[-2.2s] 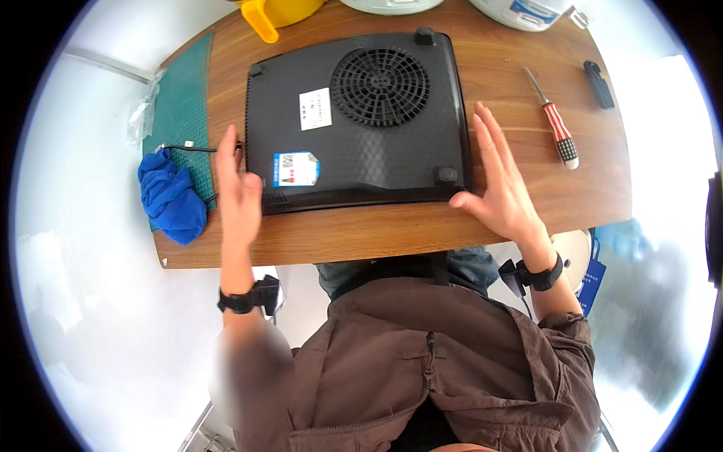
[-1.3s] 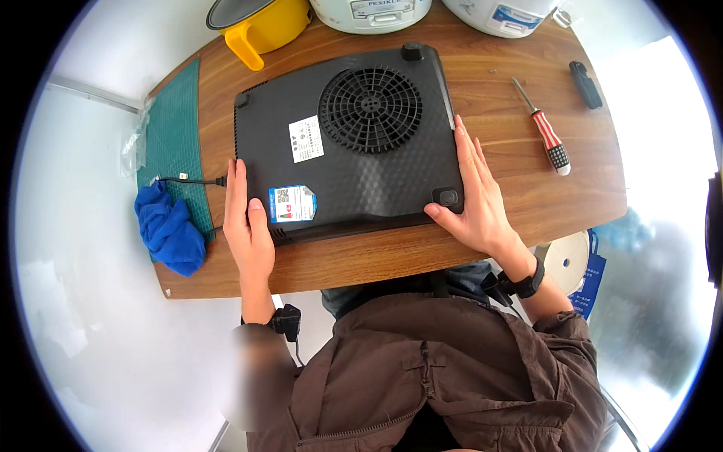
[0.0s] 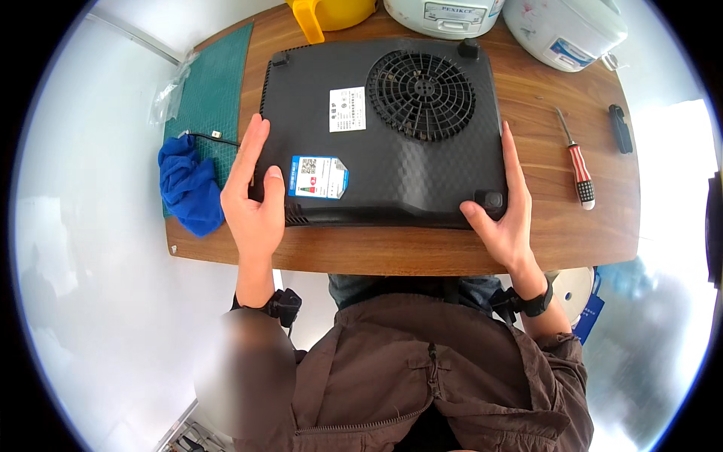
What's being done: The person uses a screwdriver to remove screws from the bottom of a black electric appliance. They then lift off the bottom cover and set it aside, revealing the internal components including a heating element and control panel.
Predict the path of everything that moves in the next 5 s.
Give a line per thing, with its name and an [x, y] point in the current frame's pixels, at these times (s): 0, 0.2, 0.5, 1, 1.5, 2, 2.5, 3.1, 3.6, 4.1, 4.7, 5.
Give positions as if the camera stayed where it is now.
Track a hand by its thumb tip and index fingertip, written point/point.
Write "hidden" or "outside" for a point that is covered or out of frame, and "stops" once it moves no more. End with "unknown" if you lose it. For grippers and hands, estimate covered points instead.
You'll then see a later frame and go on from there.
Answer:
black induction cooker base housing with fan vent and coil: [382, 133] [381, 131] [381, 133] [378, 131] [379, 129] [375, 116] [366, 109] [363, 85] [361, 79] [368, 78] [365, 83] [366, 77]
left hand: [270, 172]/[266, 125] [271, 168]/[269, 124] [248, 170]/[249, 127] [241, 139]/[269, 129] [264, 139]/[269, 131] [256, 126]/[254, 116] [233, 123]/[231, 110] [215, 88]/[208, 72] [222, 75]/[209, 60] [228, 78]/[221, 62] [240, 104]/[231, 79] [248, 107]/[239, 79]
right hand: [463, 201]/[507, 129] [474, 187]/[509, 120] [479, 186]/[513, 121] [489, 189]/[525, 125] [485, 190]/[527, 116] [478, 181]/[514, 104] [525, 170]/[510, 105] [527, 125]/[505, 91] [521, 121]/[492, 95] [507, 116]/[499, 93] [497, 116]/[500, 88] [493, 111]/[499, 89]

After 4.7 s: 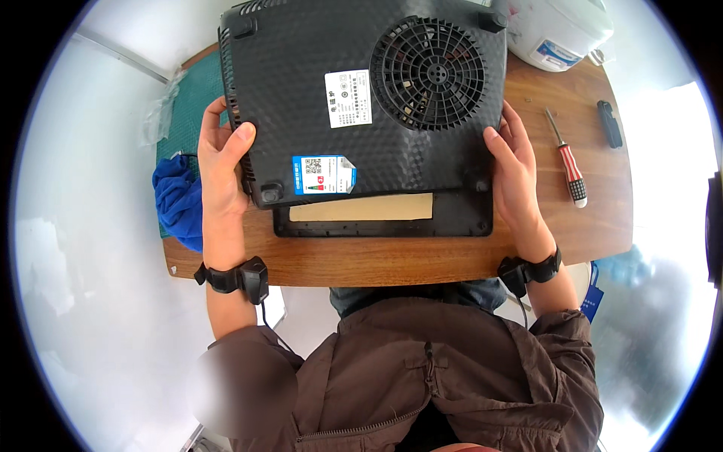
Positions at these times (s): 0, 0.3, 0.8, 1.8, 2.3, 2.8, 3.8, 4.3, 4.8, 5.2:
black induction cooker base housing with fan vent and coil: [367, 102] [373, 96] [384, 91] [390, 90] [379, 84] [325, 87] [273, 103] [265, 105] [250, 110] [286, 108]
left hand: [250, 124]/[237, 98] [258, 127]/[244, 98] [270, 120]/[257, 90] [272, 120]/[262, 76] [259, 119]/[249, 82] [229, 131]/[225, 118] [225, 144]/[227, 139] [226, 144]/[229, 146] [210, 148]/[201, 161] [402, 191]/[391, 148]
right hand: [489, 126]/[491, 99] [485, 122]/[490, 100] [493, 104]/[484, 86] [510, 102]/[500, 82] [505, 89]/[490, 74] [440, 83]/[426, 66] [406, 113]/[395, 89] [532, 140]/[526, 129] [564, 180]/[568, 166] [536, 190]/[540, 176]

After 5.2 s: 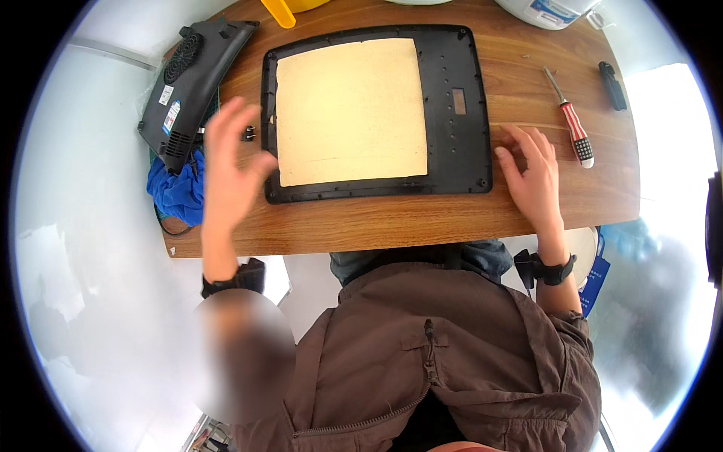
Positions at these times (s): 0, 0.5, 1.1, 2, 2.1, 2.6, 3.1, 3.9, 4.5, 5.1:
black induction cooker base housing with fan vent and coil: [192, 90] [192, 90] [192, 90] [187, 85] [188, 83] [188, 83] [181, 78] [151, 81] [118, 104] [121, 103]
black cooker top panel with beige plate: [377, 111] [381, 108] [377, 105] [381, 110] [382, 112] [377, 113] [374, 113] [344, 120] [252, 116] [215, 92]
left hand: [276, 159]/[253, 109] [332, 204]/[318, 146] [338, 207]/[322, 155] [193, 116]/[181, 84] [192, 114]/[180, 84] [197, 102]/[187, 78] [187, 103]/[179, 74] [147, 105]/[141, 75] [125, 103]/[114, 66] [119, 115]/[108, 80]
right hand: [503, 151]/[508, 128] [499, 143]/[504, 109] [502, 135]/[503, 114] [498, 126]/[492, 105] [500, 122]/[493, 106] [494, 122]/[489, 111] [490, 123]/[481, 107] [467, 126]/[456, 108] [352, 121]/[359, 92] [291, 94]/[304, 61]

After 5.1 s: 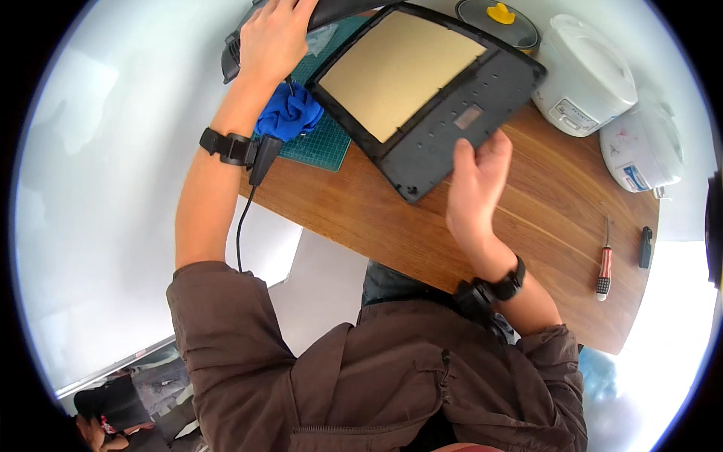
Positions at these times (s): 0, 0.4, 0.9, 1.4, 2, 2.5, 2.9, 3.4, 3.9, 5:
black induction cooker base housing with fan vent and coil: [305, 14] [346, 8] [380, 20] [415, 66] [481, 175] [500, 196] [508, 193] [545, 196] [498, 139] [482, 169]
black cooker top panel with beige plate: [420, 93] [372, 63] [366, 75] [371, 64] [377, 51] stops
left hand: [294, 22]/outside [303, 20]/outside [318, 43]/[360, 0] [349, 81]/[389, 55] [460, 187]/[487, 188] [466, 182]/[502, 178] [460, 179]/[507, 174] [468, 137]/[547, 142] [499, 88]/[519, 80] [513, 224]/[543, 218]
right hand: [462, 140]/[481, 122] [405, 84]/[422, 73] [406, 50]/[409, 49] [464, 117]/[459, 101] [551, 216]/[585, 187] [553, 249]/[586, 230] [565, 277]/[585, 268] [620, 238]/[640, 229] [628, 135]/[618, 130] [583, 147]/[573, 159]

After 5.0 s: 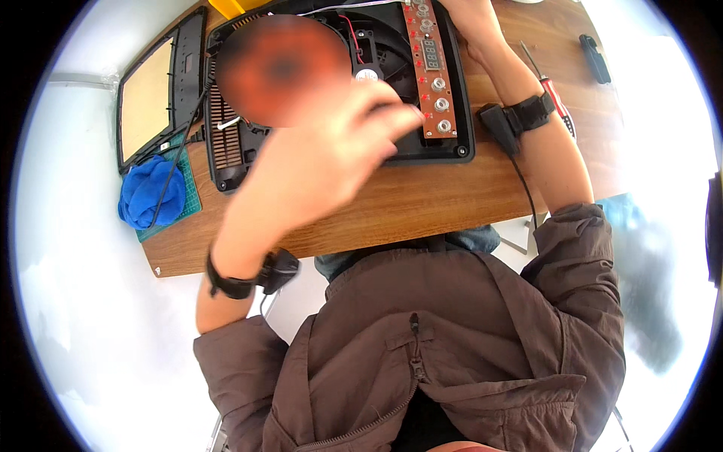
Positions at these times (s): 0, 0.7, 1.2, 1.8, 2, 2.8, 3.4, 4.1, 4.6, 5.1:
black induction cooker base housing with fan vent and coil: [339, 88] [330, 88] [330, 84] [329, 79] [330, 74] [328, 82] stops
left hand: [379, 150]/[412, 116] [424, 172]/[452, 152] [424, 171]/[455, 151] [431, 168]/[458, 150] [431, 166]/[458, 146] [235, 191]/[224, 182] [224, 191]/[219, 185] [254, 188]/[220, 177] [237, 186]/[227, 176] [179, 182]/[175, 181]
right hand: outside/[429, 6] [454, 10]/[443, 1] [456, 6]/outside [468, 12]/outside [466, 6]/outside [505, 116]/[506, 87] [489, 149]/[489, 115] [477, 156]/[485, 131] [479, 147]/[485, 137] [492, 156]/[486, 141]

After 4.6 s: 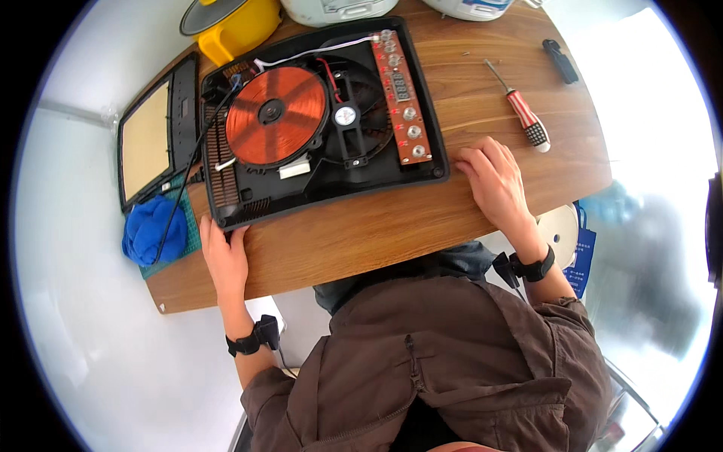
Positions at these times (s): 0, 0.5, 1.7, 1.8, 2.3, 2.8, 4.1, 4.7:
left hand: [238, 222]/[229, 213] [184, 216]/[180, 216] [435, 40]/[432, 20] [436, 43]/[439, 23] [439, 63]/[426, 26] [434, 60]/[430, 18] [461, 56]/[447, 19] [446, 54]/[452, 26]
right hand: [461, 168]/[465, 158] [474, 175]/[467, 161] [458, 45]/[458, 40] [457, 40]/[455, 35] [480, 44]/[468, 30] [478, 43]/[464, 24] [486, 47]/[468, 24] [482, 48]/[463, 30]

